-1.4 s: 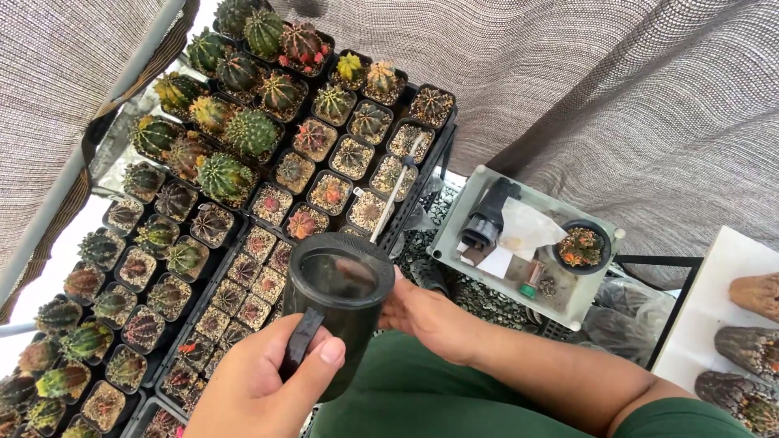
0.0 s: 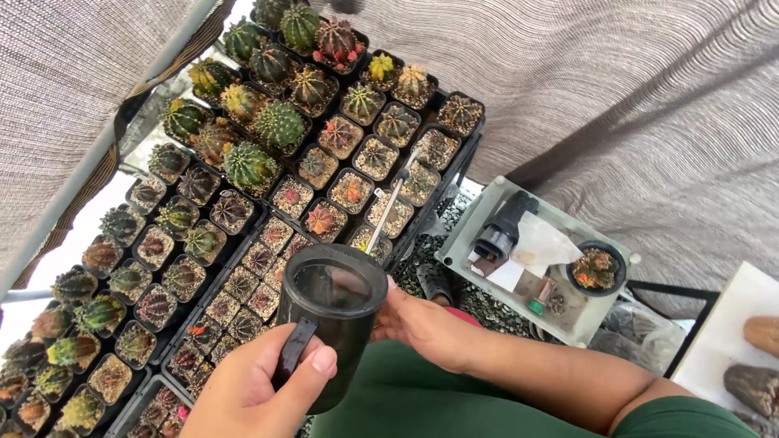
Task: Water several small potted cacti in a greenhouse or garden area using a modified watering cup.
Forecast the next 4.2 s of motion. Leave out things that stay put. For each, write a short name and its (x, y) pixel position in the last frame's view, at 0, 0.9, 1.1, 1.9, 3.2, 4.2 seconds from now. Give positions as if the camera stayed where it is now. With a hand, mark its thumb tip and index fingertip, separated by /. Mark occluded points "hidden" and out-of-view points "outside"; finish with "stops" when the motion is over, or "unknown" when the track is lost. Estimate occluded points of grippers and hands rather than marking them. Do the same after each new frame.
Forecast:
black watering cup with long thin spout: (329, 320) (325, 276) (331, 280) (349, 256) (343, 290) (328, 245)
left hand: (330, 353)/(324, 357) (329, 307)/(326, 313) (338, 309)/(331, 316) (357, 281)/(350, 290) (346, 323)/(344, 324) (337, 266)/(342, 277)
right hand: (388, 281)/(343, 296) (376, 232)/(341, 265) (384, 238)/(347, 269) (404, 221)/(365, 247) (389, 245)/(345, 259) (373, 203)/(337, 231)

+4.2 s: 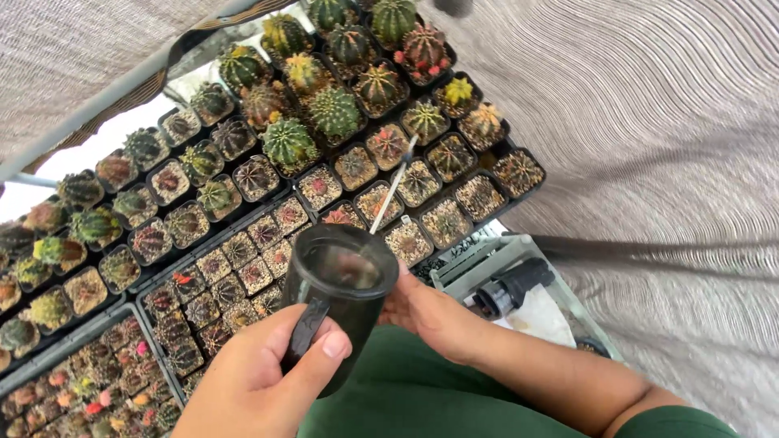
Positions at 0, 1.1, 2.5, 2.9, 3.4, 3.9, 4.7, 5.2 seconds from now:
black watering cup with long thin spout: (336, 302) (353, 268) (366, 236) (352, 244) (348, 270) (341, 280) (303, 317) (304, 339)
left hand: (337, 341)/(338, 350) (339, 288)/(348, 307) (354, 256)/(358, 273) (336, 267)/(342, 284) (329, 294)/(336, 310) (325, 306)/(333, 322) (285, 349)/(294, 359) (288, 375)/(290, 384)
right hand: (398, 268)/(350, 277) (412, 239)/(368, 265) (430, 212)/(381, 227) (417, 215)/(367, 231) (413, 235)/(363, 264) (409, 245)/(360, 271) (371, 274)/(332, 304) (373, 297)/(334, 329)

